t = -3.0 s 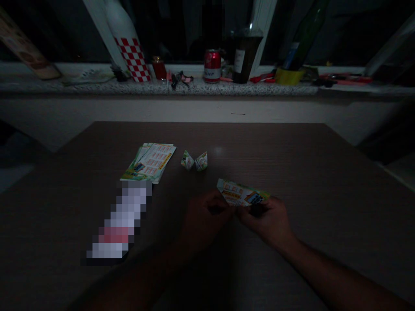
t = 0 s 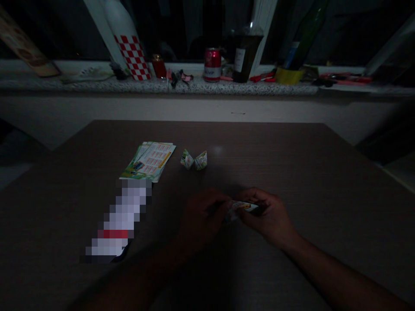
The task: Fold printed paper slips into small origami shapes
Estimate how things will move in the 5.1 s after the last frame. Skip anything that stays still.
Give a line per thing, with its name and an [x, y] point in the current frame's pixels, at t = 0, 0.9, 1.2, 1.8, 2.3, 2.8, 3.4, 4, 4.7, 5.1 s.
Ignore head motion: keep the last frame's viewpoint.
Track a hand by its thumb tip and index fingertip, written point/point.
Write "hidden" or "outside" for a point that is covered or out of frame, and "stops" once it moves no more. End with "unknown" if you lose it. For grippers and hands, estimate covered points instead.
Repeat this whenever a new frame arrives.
printed paper slip folded into a triangular hat shape: [239, 208] [225, 208] stops
left hand: [231, 203]/[233, 208] [222, 196]/[223, 197] [223, 197]/[225, 193] [218, 220]/[224, 212] [216, 221]/[220, 216] [216, 211]/[218, 213] [219, 213]/[218, 214] [220, 207]/[218, 211] stops
right hand: [236, 210]/[236, 204] [240, 206]/[242, 214] [236, 214]/[231, 208] [234, 220]/[224, 210] [233, 219]/[223, 210] [234, 222]/[225, 211] [233, 217]/[227, 211] [230, 209]/[227, 211] [228, 207]/[226, 209] [230, 209]/[238, 212]

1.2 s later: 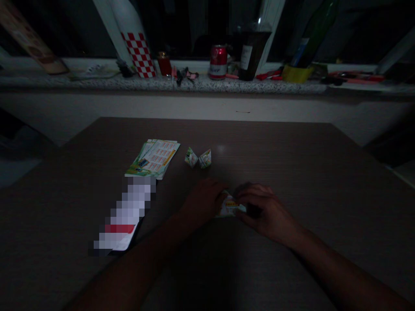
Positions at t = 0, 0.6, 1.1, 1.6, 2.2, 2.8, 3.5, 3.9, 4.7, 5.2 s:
left hand: [226, 195]/[229, 191] [221, 218]/[227, 210] [220, 218]/[224, 214] [220, 208]/[221, 211] [223, 211]/[221, 212] [223, 205]/[221, 209] [225, 205]/[224, 207] [223, 205]/[222, 209] [224, 207]/[223, 207] [240, 208]/[223, 203]
right hand: [239, 212]/[235, 206] [237, 218]/[228, 208] [237, 217]/[227, 208] [237, 220]/[229, 209] [236, 215]/[230, 210] [233, 207]/[231, 209] [231, 205]/[230, 207] [234, 207]/[241, 211] [243, 208]/[250, 212] [245, 208]/[251, 212]

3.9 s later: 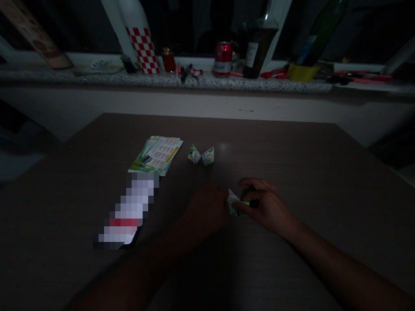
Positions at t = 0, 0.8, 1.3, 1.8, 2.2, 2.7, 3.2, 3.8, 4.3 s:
printed paper slip folded into a triangular hat shape: [232, 204] [234, 206] [235, 204] [232, 206] [230, 205] [229, 204] [232, 196] [241, 194] [245, 192]
left hand: [226, 202]/[225, 206] [226, 204]/[225, 205] [243, 205]/[225, 200] [217, 205]/[210, 203] [207, 204]/[204, 203] [224, 210]/[224, 200] [229, 198]/[224, 186] [227, 193]/[224, 194] [232, 196]/[230, 199]
right hand: [236, 204]/[243, 208] [245, 205]/[253, 210] [247, 206]/[253, 210] [247, 205]/[253, 210] [247, 206]/[247, 202] [234, 210]/[229, 198] [234, 197]/[234, 186] [237, 192]/[240, 186] [238, 195]/[243, 187]

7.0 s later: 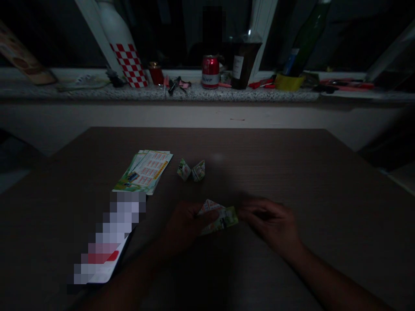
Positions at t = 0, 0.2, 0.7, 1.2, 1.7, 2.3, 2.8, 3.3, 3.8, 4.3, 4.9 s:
printed paper slip folded into a triangular hat shape: [217, 217] [220, 219] [223, 225] [223, 227] [224, 229] [228, 217] [227, 225] [222, 217] [223, 214] stops
left hand: [221, 213]/[219, 223] [223, 215]/[219, 227] [227, 222]/[225, 233] [226, 223]/[225, 233] [230, 227]/[230, 213] [219, 209]/[228, 204] [218, 215]/[221, 208] [217, 229]/[213, 216] [217, 227]/[216, 228] [217, 219]/[220, 219] [217, 215]/[224, 205]
right hand: [240, 213]/[241, 210] [239, 217]/[233, 212] [234, 218]/[235, 232] [234, 220]/[251, 242] [237, 223]/[227, 216] [238, 215]/[230, 209] [237, 212]/[228, 200] [234, 232]/[224, 225] [235, 231]/[221, 228] [235, 223]/[223, 220] [235, 220]/[222, 219]

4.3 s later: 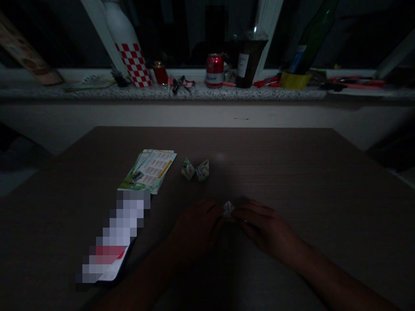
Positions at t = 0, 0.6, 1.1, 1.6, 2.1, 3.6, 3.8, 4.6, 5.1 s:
printed paper slip folded into a triangular hat shape: [228, 212] [229, 213] [229, 212] [228, 211] [230, 211] [240, 207] [241, 208] [240, 215] [241, 221]
left hand: [222, 218]/[224, 219] [221, 215]/[228, 205] [222, 214]/[227, 211] [222, 213]/[228, 209] [223, 214]/[228, 211] [229, 213]/[222, 194] [236, 221]/[235, 220] [233, 224]/[232, 229] [231, 225]/[226, 218]
right hand: [240, 224]/[228, 219] [240, 220]/[226, 219] [237, 220]/[226, 221] [235, 218]/[228, 218] [237, 219]/[231, 214] [238, 216]/[246, 203] [239, 218]/[248, 205] [242, 222]/[250, 211] [246, 225]/[254, 219]

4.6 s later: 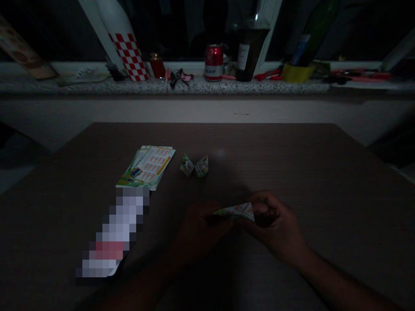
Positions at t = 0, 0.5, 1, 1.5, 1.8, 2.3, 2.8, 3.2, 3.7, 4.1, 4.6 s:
printed paper slip folded into a triangular hat shape: [238, 212] [239, 218] [243, 216] [245, 213] [246, 212] [247, 213] [247, 214] [247, 212] [246, 211] [246, 210] [248, 206]
left hand: [231, 221]/[230, 226] [229, 222]/[224, 215] [228, 221]/[226, 222] [225, 220]/[217, 219] [221, 217]/[210, 219] [226, 218]/[223, 211] [227, 216]/[225, 221] [236, 228]/[224, 250] [235, 227]/[224, 253] [239, 232]/[234, 255] [230, 226]/[228, 227]
right hand: [240, 219]/[249, 208] [244, 222]/[252, 216] [244, 222]/[252, 215] [245, 218]/[256, 210] [247, 218]/[258, 210] [247, 218]/[258, 210] [247, 218]/[256, 211] [247, 218]/[258, 204] [248, 220]/[253, 198] [250, 217]/[254, 196] [252, 211]/[258, 193]

